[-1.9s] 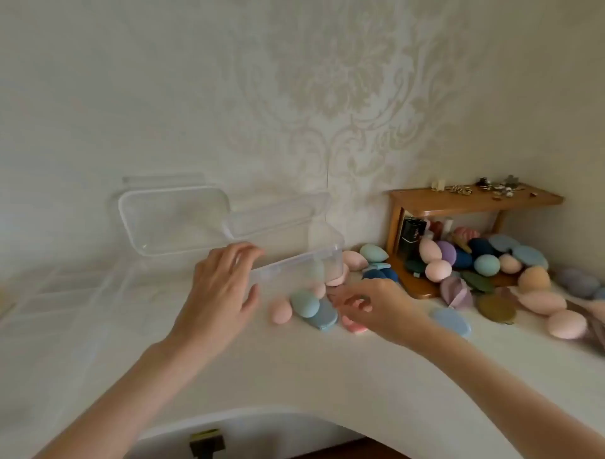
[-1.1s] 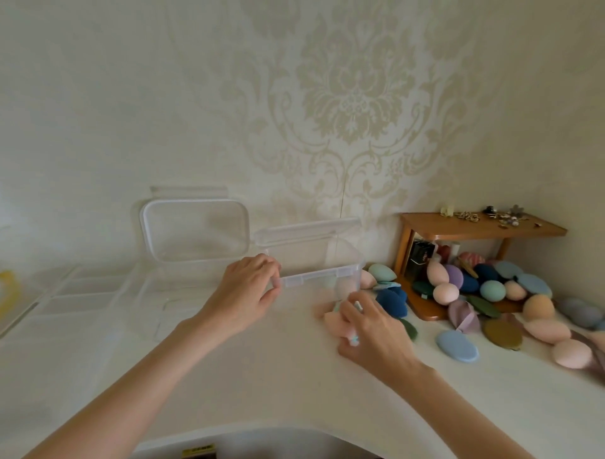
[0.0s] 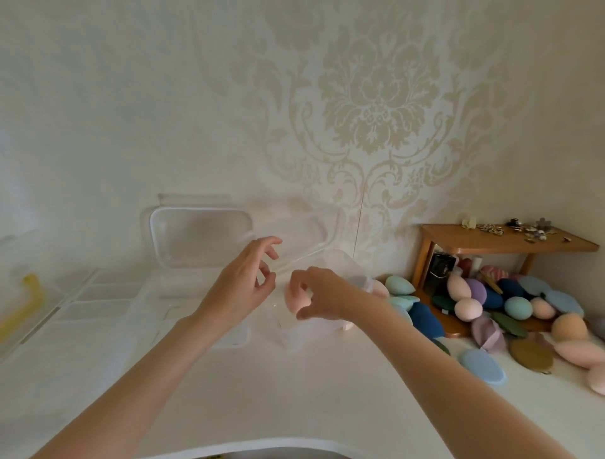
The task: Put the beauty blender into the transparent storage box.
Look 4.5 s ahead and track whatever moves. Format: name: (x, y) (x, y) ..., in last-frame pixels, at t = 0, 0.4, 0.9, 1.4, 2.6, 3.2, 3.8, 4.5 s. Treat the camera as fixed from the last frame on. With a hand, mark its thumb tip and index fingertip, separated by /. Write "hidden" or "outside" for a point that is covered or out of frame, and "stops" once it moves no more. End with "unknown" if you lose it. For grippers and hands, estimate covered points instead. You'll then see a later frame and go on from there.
peach beauty blender: (296, 297) (276, 296) (280, 299) (278, 299) (281, 303) (268, 303) (285, 315) hidden
pink slanted beauty blender: (347, 325) (347, 325) (347, 325) (368, 310) (293, 288) (281, 287) (302, 301) (306, 307)
mint green beauty blender: (331, 293) (331, 293) (331, 293) (331, 293) (331, 293) (331, 293) (362, 244) (325, 305)
left hand: (273, 274)/(282, 241) (285, 290)/(285, 251) (274, 287)/(280, 276) (268, 291)/(272, 281) (296, 287)/(278, 276) (285, 289)/(270, 277) (306, 302)/(289, 289) (305, 298)/(318, 274)
right hand: (295, 314)/(292, 294) (288, 299)/(279, 299) (362, 250)/(340, 250) (352, 315)/(357, 300) (345, 235)/(345, 243) (331, 295)/(329, 283) (357, 255)/(366, 239) (324, 301)/(330, 285)

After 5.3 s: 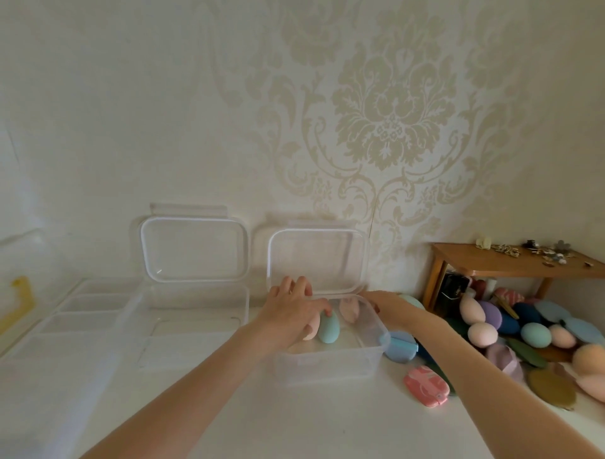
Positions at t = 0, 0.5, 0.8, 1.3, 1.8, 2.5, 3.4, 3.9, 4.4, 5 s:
peach beauty blender: hidden hidden hidden hidden hidden hidden (303, 329) hidden hidden (310, 318)
pink slanted beauty blender: (311, 326) (315, 328) (327, 330) (328, 329) (331, 331) (330, 329) hidden hidden hidden (334, 317)
mint green beauty blender: (328, 327) (333, 328) (344, 329) (345, 330) (351, 331) (349, 328) hidden hidden hidden (353, 330)
pink teardrop beauty blender: (349, 309) (397, 264) (369, 322) (368, 326) (374, 330) (379, 320) stops
mint slanted beauty blender: (405, 324) (405, 324) hidden hidden hidden (397, 314) (335, 327) (310, 330) stops
left hand: (308, 318)/(332, 303) (311, 318)/(335, 305) (325, 317)/(348, 303) (326, 318)/(351, 303) (327, 319)/(357, 319) (327, 316)/(354, 321) (305, 315)/(318, 320) (309, 296)/(313, 290) (317, 332)/(317, 300) (309, 323)/(327, 309)
right hand: (362, 307)/(352, 300) (391, 268)/(390, 259) (355, 322)/(359, 322) (357, 332)/(361, 307) (371, 307)/(364, 296) (384, 318)/(385, 303) (319, 339)/(329, 323) (306, 338)/(311, 314) (308, 332)/(320, 325) (402, 312)/(387, 300)

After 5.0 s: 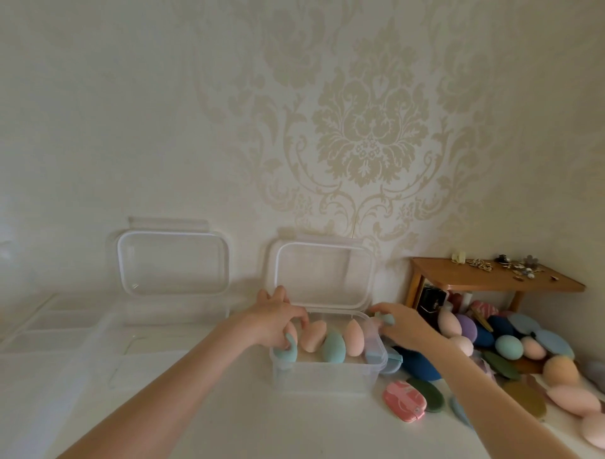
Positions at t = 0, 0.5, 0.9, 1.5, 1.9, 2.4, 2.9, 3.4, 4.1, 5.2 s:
blush pink beauty blender: (375, 323) (374, 295) (310, 344) (315, 350) stops
large navy beauty blender: (420, 365) (420, 365) (420, 365) (418, 361) (416, 359) (348, 352) (339, 353) (336, 357) (330, 348) (337, 350)
pale green beauty blender: (390, 319) (390, 319) (390, 319) (390, 319) (390, 319) (390, 319) (390, 319) (390, 319) (390, 319) (360, 341)
left hand: (290, 338)/(308, 323) (286, 333)/(311, 320) (289, 338)/(316, 310) (291, 339)/(311, 317) (291, 336)/(311, 320) (290, 339)/(312, 316) (290, 339)/(313, 317) (291, 339)/(315, 316) (319, 339)/(322, 312) (336, 353)/(340, 323)
right hand: (382, 326)/(368, 314) (365, 288)/(375, 291) (308, 350)/(323, 354) (320, 322)/(323, 308) (411, 368)/(413, 348) (345, 350)/(328, 329) (334, 351)/(329, 336) (324, 352)/(326, 345) (333, 338)/(335, 337) (362, 341)/(346, 339)

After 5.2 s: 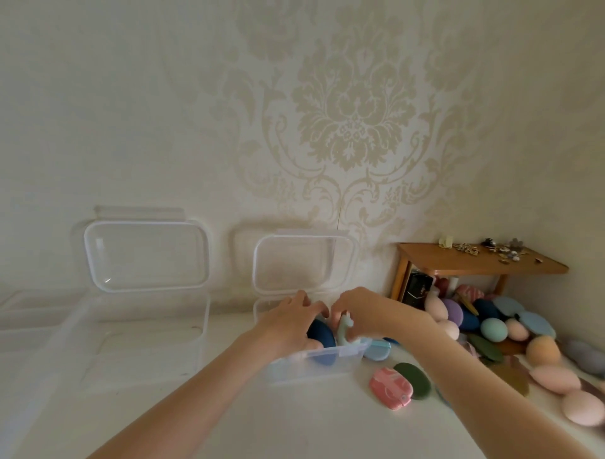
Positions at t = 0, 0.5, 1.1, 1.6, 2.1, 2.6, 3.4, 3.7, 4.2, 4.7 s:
large navy beauty blender: (321, 341) (323, 342) (333, 347) (340, 355) stops
pale green beauty blender: (345, 330) (360, 344) stops
small navy beauty blender: (396, 334) (396, 334) (398, 297) (314, 332) (292, 364) stops
light pink egg beauty blender: (448, 330) (448, 330) (448, 330) (448, 330) (448, 330) (405, 329) (334, 327) (323, 348) (312, 362) (312, 362)
left hand: (322, 342)/(326, 312) (325, 342)/(328, 315) (332, 347)/(335, 316) (290, 335)/(293, 312) (293, 315)/(291, 316) (294, 336)/(296, 322) (296, 331)/(309, 322) (296, 331)/(309, 327) (299, 335)/(302, 333) (329, 313)/(339, 317)
right hand: (348, 330)/(332, 328) (370, 289)/(370, 283) (392, 300)/(386, 288) (313, 335)/(307, 323) (292, 350)/(292, 346) (370, 294)/(366, 296) (337, 326)/(328, 314) (325, 342)/(313, 335) (305, 350)/(315, 342) (374, 294)/(379, 303)

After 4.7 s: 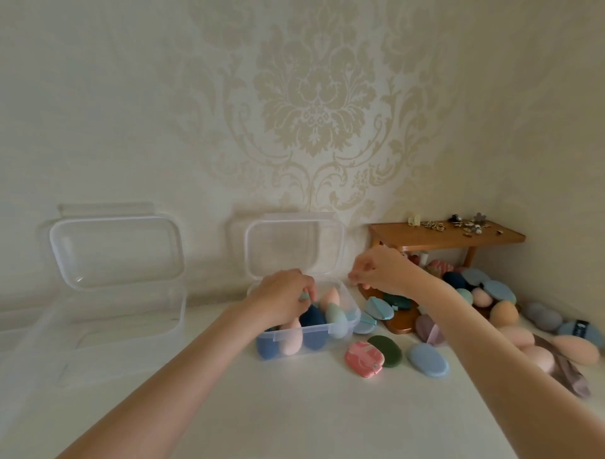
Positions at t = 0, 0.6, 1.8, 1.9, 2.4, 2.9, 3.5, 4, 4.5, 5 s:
large navy beauty blender: (314, 327) (318, 329) hidden hidden (317, 314) stops
pink egg beauty blender: (407, 279) (408, 274) (312, 337) stops
mint egg beauty blender: (464, 297) (464, 297) (464, 297) (464, 297) hidden hidden (340, 304) (340, 324) (336, 330) (337, 330)
left hand: (305, 294)/(315, 297) (319, 300)/(329, 301) (298, 321)/(302, 326) (301, 322)/(304, 323) (335, 290)/(344, 293) (360, 298)/(370, 296) (316, 311)/(324, 317) (314, 316)/(317, 325) (315, 314)/(317, 323) (374, 302)/(383, 300)
right hand: (347, 273)/(352, 281) (410, 272)/(411, 262) (306, 323)/(311, 319) (300, 319)/(303, 315) (387, 279)/(388, 287) (459, 292)/(461, 285) (326, 304)/(330, 295) (337, 316)/(338, 312) (318, 314)/(330, 311) (468, 300)/(467, 300)

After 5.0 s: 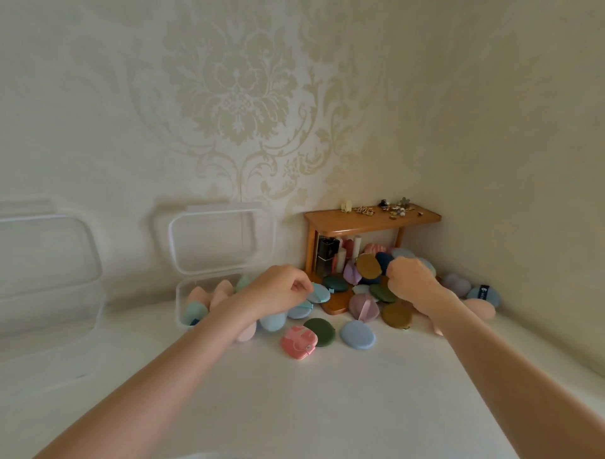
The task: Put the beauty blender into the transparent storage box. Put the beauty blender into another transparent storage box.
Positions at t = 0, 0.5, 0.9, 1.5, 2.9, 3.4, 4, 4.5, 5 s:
clear lidded storage box: (232, 309) (232, 309) (232, 309) (232, 309) (228, 316) (227, 320) (141, 324) (140, 332) (93, 339)
second clear lidded storage box: (40, 341) (40, 341) (40, 341) (40, 341) (40, 341) (40, 341) (31, 338) (58, 307) (203, 282)
peach pink egg beauty blender: hidden hidden hidden (387, 275) (338, 322) stops
left hand: (305, 287)/(315, 285) (312, 300)/(318, 295) (313, 303)/(320, 299) (298, 269)/(307, 272) (214, 308)/(212, 288) (215, 323)/(209, 306) (86, 340)/(68, 320) (78, 276)/(74, 278) (244, 279)/(240, 284)
right hand: (392, 276)/(392, 277) (409, 276)/(407, 266) (402, 276)/(403, 268) (388, 278)/(390, 268) (252, 302)/(248, 278) (260, 316)/(256, 300) (207, 304)/(208, 286) (201, 310)/(200, 295) (320, 294)/(299, 292)

